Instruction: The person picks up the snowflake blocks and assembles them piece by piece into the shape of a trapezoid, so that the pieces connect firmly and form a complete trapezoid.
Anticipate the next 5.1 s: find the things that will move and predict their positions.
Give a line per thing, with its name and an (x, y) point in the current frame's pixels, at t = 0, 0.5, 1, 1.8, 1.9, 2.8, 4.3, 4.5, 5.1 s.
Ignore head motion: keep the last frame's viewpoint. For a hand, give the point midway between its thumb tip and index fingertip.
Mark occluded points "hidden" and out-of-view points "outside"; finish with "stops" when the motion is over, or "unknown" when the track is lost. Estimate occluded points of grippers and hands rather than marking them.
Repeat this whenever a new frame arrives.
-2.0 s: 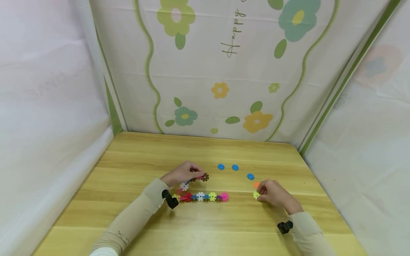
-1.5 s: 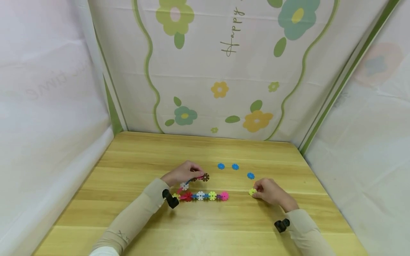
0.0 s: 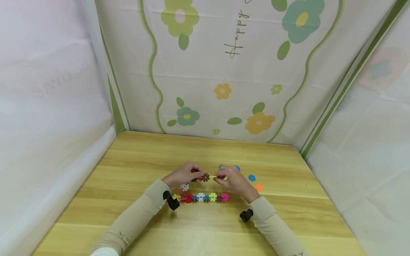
blue snowflake block: (221, 166) (221, 166) (221, 166) (222, 170) (222, 170) (218, 174) (215, 173) stops
right hand: (213, 182) (212, 181) (228, 169) (224, 170) (224, 170) (220, 173) (233, 169) (252, 177) (259, 189)

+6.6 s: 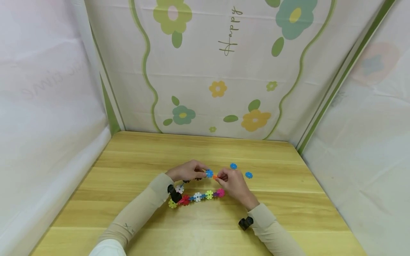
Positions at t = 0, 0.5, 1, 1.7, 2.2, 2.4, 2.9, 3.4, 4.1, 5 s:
orange snowflake block: (215, 178) (214, 177) (212, 175) (212, 176) (211, 178) (210, 177) (209, 175) stops
blue snowflake block: (249, 175) (249, 175) (249, 175) (249, 175) (249, 175) (248, 175) (248, 174) (249, 178) (223, 176) (213, 178)
right hand: (216, 182) (214, 180) (212, 178) (211, 179) (214, 179) (230, 173) (247, 177) (249, 183) (225, 179) (215, 181)

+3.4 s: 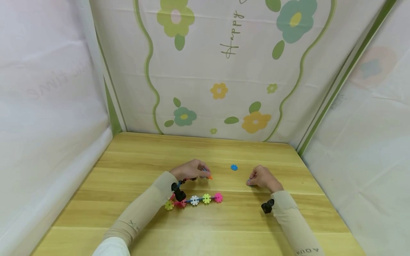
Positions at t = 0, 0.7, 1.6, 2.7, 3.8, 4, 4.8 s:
blue snowflake block: (250, 178) (224, 177) (215, 178) (213, 178) stops
blue snowflake block: (234, 168) (234, 168) (234, 168) hidden (232, 169) (229, 172) (218, 179)
right hand: (250, 184) (226, 180) (216, 182) (217, 178) (230, 173) (227, 176) (216, 184)

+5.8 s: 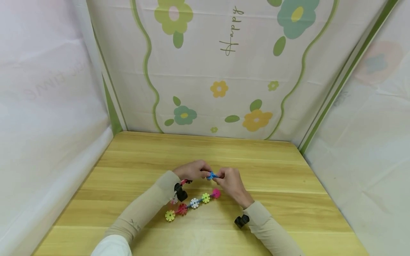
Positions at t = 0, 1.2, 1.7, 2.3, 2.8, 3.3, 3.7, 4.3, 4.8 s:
multicolored snowflake block chain: (190, 204) (188, 205) (190, 204) (195, 200) (197, 199) (197, 199) (197, 199) (196, 200) (201, 198)
blue snowflake block: hidden hidden hidden hidden (194, 176) (194, 176) (197, 175) (200, 174) (203, 173)
left hand: (212, 177) (209, 177) (208, 175) (209, 174) (210, 173) (210, 174) (211, 174) (213, 176) (192, 168)
right hand: (214, 182) (215, 192) (216, 187) (217, 179) (219, 177) (219, 176) (219, 177) (219, 179) (227, 181)

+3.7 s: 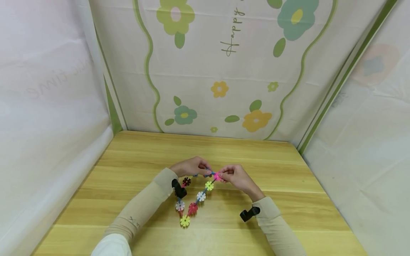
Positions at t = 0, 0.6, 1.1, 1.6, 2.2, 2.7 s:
multicolored snowflake block chain: (197, 198) (197, 199) (202, 197) (205, 197) (203, 189) (210, 172)
yellow snowflake block: hidden hidden (199, 175) (203, 176) (207, 169) (218, 157)
blue snowflake block: (197, 174) (200, 173) (203, 172) (207, 173) (212, 168) (223, 159)
orange snowflake block: hidden hidden (209, 173) (213, 173) (217, 170) (227, 162)
blue snowflake block: (209, 174) (212, 174) (215, 175) (218, 175) (222, 174) (230, 167)
blue snowflake block: (213, 174) (214, 174) (220, 178) (223, 179) (226, 178) (234, 171)
left hand: (211, 174) (213, 175) (193, 167) (181, 201) (186, 185) (194, 164)
right hand: (219, 176) (219, 178) (227, 180) (231, 183) (234, 184) (240, 177)

